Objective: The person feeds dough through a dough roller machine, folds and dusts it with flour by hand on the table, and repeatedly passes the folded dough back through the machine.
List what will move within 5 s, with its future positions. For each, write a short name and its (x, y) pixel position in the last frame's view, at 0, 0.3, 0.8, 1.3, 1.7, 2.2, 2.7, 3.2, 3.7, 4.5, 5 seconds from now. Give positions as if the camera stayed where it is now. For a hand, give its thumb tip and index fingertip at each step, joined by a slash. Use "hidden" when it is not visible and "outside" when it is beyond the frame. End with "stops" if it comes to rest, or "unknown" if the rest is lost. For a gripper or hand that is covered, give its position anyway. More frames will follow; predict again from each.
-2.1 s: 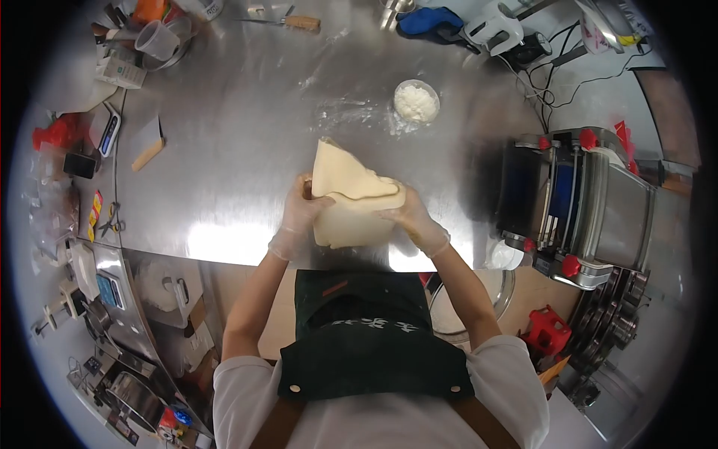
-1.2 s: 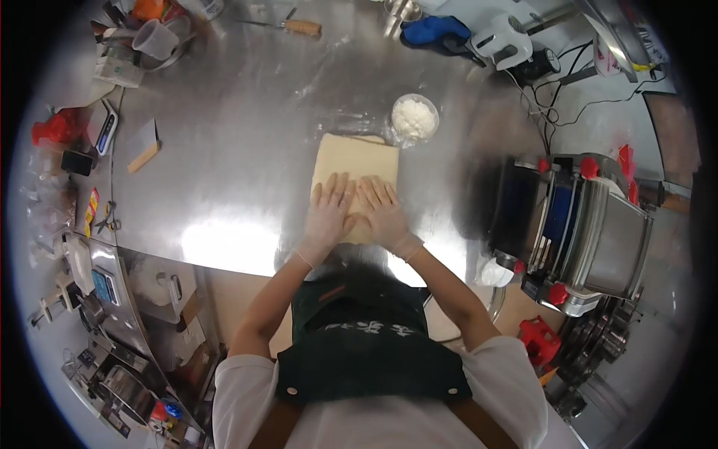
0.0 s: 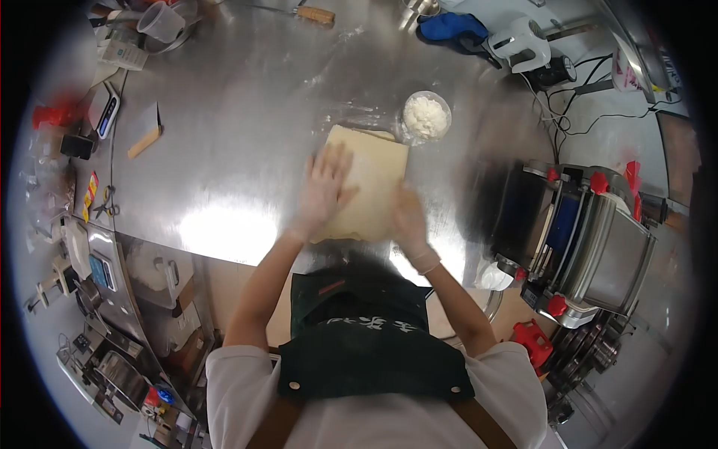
pale yellow dough sheet: (362, 184) (356, 189) (360, 187) (382, 219) (627, 307) (630, 278) (620, 269) (615, 269) (614, 262) (603, 254) (602, 258)
left hand: (351, 186)/(348, 153) (321, 146)/(311, 133) (336, 166)/(327, 158) (362, 209)/(366, 182) (622, 294)/(628, 266) (652, 271)/(652, 256) (637, 262)/(640, 244) (627, 268)/(642, 249) (583, 193)/(579, 182) (558, 216)/(561, 212) (547, 210)/(549, 205)
right hand: (386, 211)/(388, 187) (341, 154)/(344, 126) (382, 172)/(384, 162) (406, 245)/(410, 203) (613, 350)/(624, 320) (641, 306)/(642, 296) (632, 288)/(637, 283) (625, 282)/(640, 279) (622, 278)/(638, 270) (617, 278)/(636, 269) (623, 284)/(644, 287)

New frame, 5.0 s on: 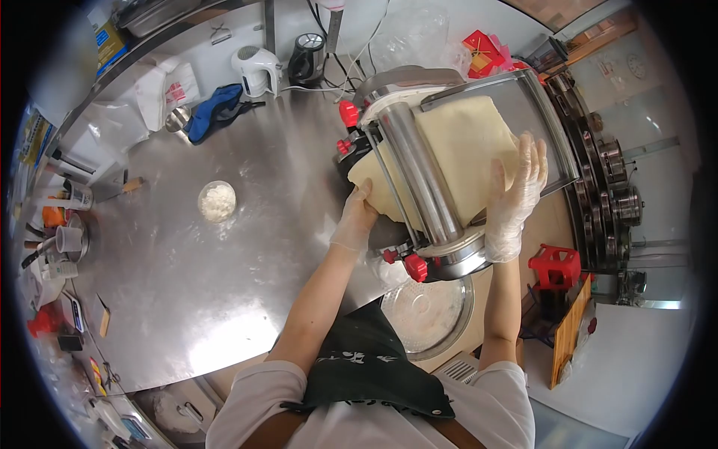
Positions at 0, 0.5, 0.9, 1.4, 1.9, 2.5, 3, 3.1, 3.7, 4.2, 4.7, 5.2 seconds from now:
pale yellow dough sheet: (454, 164) (448, 165) (444, 167) (387, 189) (373, 192) (381, 189) hidden hidden hidden (337, 215) (318, 218) (310, 224)
left hand: (367, 178)/(373, 170) (356, 185)/(358, 177) (348, 191)/(347, 181) (332, 200)/(332, 188) (313, 199)/(325, 190) (331, 212)/(342, 203) unknown
right hand: (498, 162)/(525, 134) (499, 162)/(529, 139) (499, 161)/(527, 139) (344, 267)/(338, 258) (358, 235)/(354, 225) (356, 272)/(348, 271) (355, 280)/(349, 277) (355, 282)/(349, 278) (354, 284)/(349, 281) (364, 251)/(356, 250) (382, 193)/(372, 187) (400, 191)/(389, 184)

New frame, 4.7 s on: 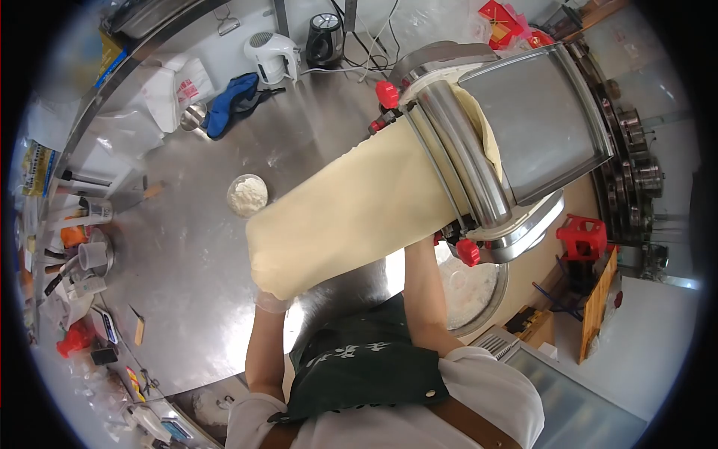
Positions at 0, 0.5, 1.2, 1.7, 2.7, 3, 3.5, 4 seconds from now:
pale yellow dough sheet: (359, 204) (351, 211) (300, 260) (253, 297) (267, 287) (265, 288) (274, 283) (241, 302)
left hand: (302, 256)/(287, 230) (281, 269)/(265, 245) (233, 295)/(238, 280) (204, 328)/(200, 326) (247, 294)/(224, 280) (245, 298)/(221, 283) (288, 299)/(266, 278) (234, 298)/(243, 288)
right hand: (419, 172)/(408, 166) (437, 170)/(426, 162) (392, 206)/(380, 201) (303, 266)/(301, 245) (261, 288)/(265, 267) (250, 303)/(243, 278) (318, 237)/(324, 225) (255, 308)/(258, 298)

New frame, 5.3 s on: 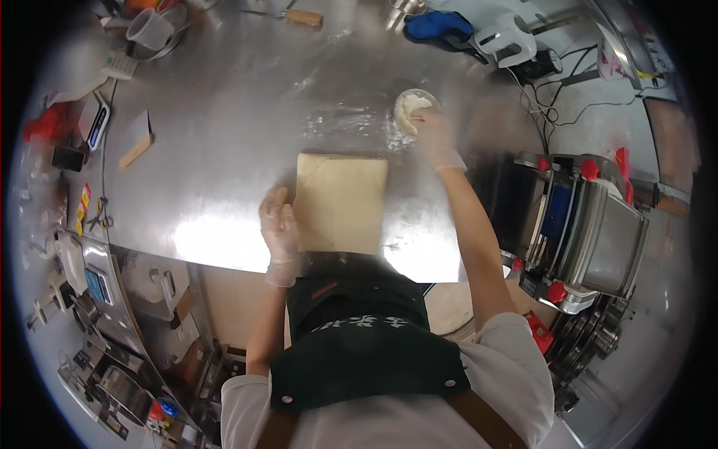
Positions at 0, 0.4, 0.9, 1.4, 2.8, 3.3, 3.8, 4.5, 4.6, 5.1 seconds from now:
pale yellow dough sheet: (341, 203) (338, 205) (339, 205) (342, 208) (374, 189) (369, 191) (376, 192) (371, 191) (372, 191) (373, 200)
left hand: (286, 206)/(282, 188) (359, 194)/(341, 160) (293, 190)/(276, 177) (324, 188)/(317, 173) (360, 205)/(354, 177) (353, 166)/(336, 141) (377, 174)/(367, 138) (343, 180)/(326, 170) (344, 177)/(328, 168) (347, 178)/(338, 163)
right hand: (414, 119)/(411, 115) (378, 172)/(377, 155) (314, 184)/(316, 153) (369, 196)/(370, 176) (414, 126)/(414, 111) (399, 159)/(401, 141) (418, 215)/(422, 199) (397, 163)/(410, 147) (409, 174)/(418, 166) (397, 202)/(398, 176)

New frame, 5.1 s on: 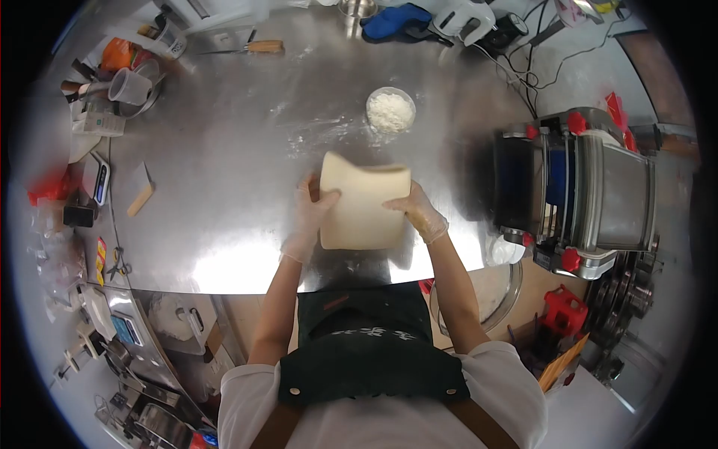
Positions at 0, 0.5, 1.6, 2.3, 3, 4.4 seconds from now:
pale yellow dough sheet: (363, 204) (484, 211) (626, 206) (622, 208) (627, 208) (591, 195)
left hand: (333, 188)/(324, 176) (455, 200)/(448, 178) (638, 187)/(640, 172) (634, 214)/(649, 196) (556, 173)/(557, 176) (546, 182)/(546, 174)
right hand: (384, 201)/(382, 176) (509, 241)/(508, 213) (638, 227)/(645, 218) (634, 228)/(650, 226) (632, 237)/(647, 233) (630, 235)/(644, 229)

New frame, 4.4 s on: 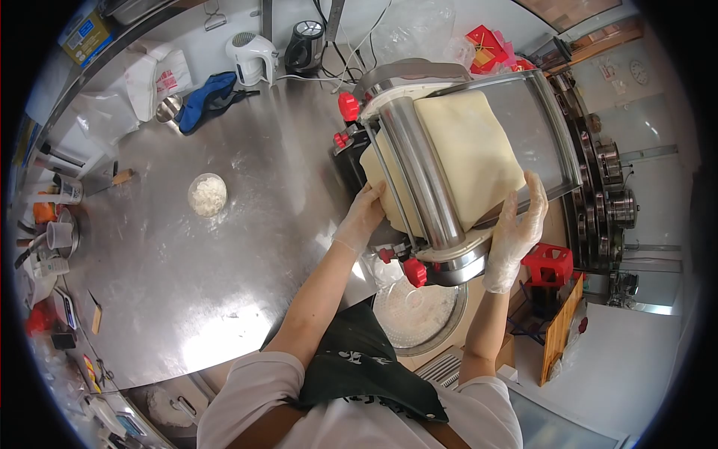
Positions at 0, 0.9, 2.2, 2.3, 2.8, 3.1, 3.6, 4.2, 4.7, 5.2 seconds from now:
pale yellow dough sheet: (458, 163) (448, 167) (385, 187) (384, 188) (370, 193) (363, 196) (356, 199) (337, 208) (313, 213) (302, 221)
left hand: (382, 182)/(387, 172) (369, 187)/(373, 177) (328, 208)/(346, 202) (322, 211)/(341, 203) (310, 212)/(329, 205) (299, 214)/(321, 206) (290, 217)/(312, 210) (259, 227)/(281, 220) (223, 245)/(249, 235) (210, 257)/(232, 246)
right hand: (514, 193)/(533, 173) (525, 208)/(541, 187) (359, 257)/(348, 260) (366, 265)/(353, 265) (364, 276)/(354, 275) (359, 278)/(351, 278) (357, 280)/(349, 278) (362, 242)/(354, 234) (373, 188)/(367, 181) (389, 184)/(383, 176)

